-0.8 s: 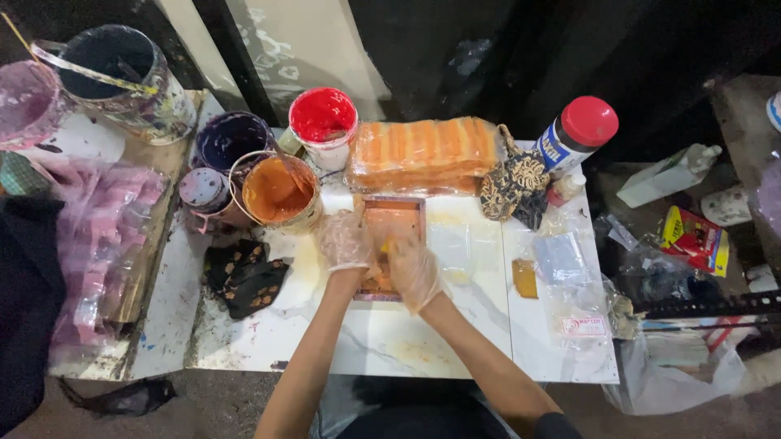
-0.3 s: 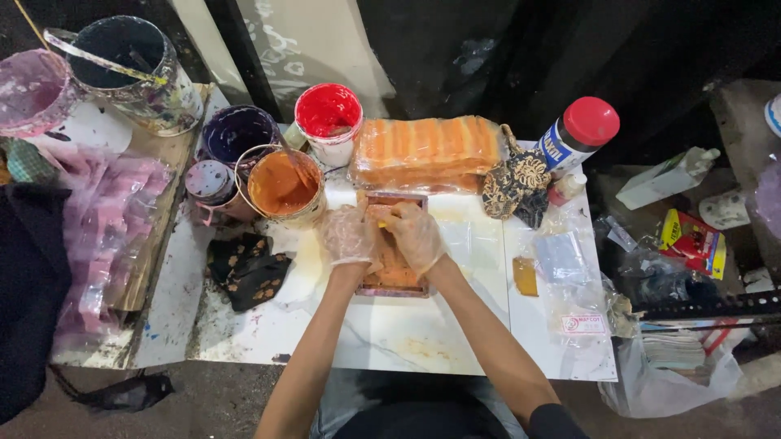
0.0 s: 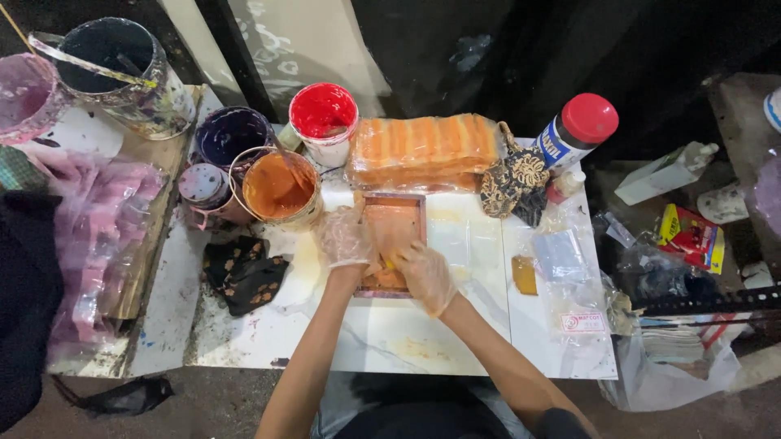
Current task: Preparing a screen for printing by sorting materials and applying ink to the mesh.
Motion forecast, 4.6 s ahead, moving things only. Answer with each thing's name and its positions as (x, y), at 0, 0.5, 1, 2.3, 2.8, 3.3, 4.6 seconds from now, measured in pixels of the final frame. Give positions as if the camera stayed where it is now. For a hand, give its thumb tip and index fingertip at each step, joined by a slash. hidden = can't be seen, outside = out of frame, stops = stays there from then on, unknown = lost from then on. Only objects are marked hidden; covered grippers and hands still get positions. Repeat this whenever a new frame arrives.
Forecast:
wooden printing screen with orange ink: (390, 245) (391, 246) (391, 246) (389, 247) (393, 250) (391, 247) (416, 245)
small yellow squeegee: (389, 261) (395, 231) (385, 227) (399, 209) stops
left hand: (369, 210)/(365, 208) (367, 215)/(364, 209) (369, 208)/(364, 211) (361, 206)/(354, 222) (343, 227)/(337, 209) (355, 235)/(338, 211) (355, 240)/(347, 222)
right hand: (392, 264)/(397, 268) (397, 232)/(400, 237) (392, 223)/(391, 226) (406, 196)/(403, 178) (429, 244)/(431, 237) (422, 249)/(426, 255) (448, 251)/(449, 254)

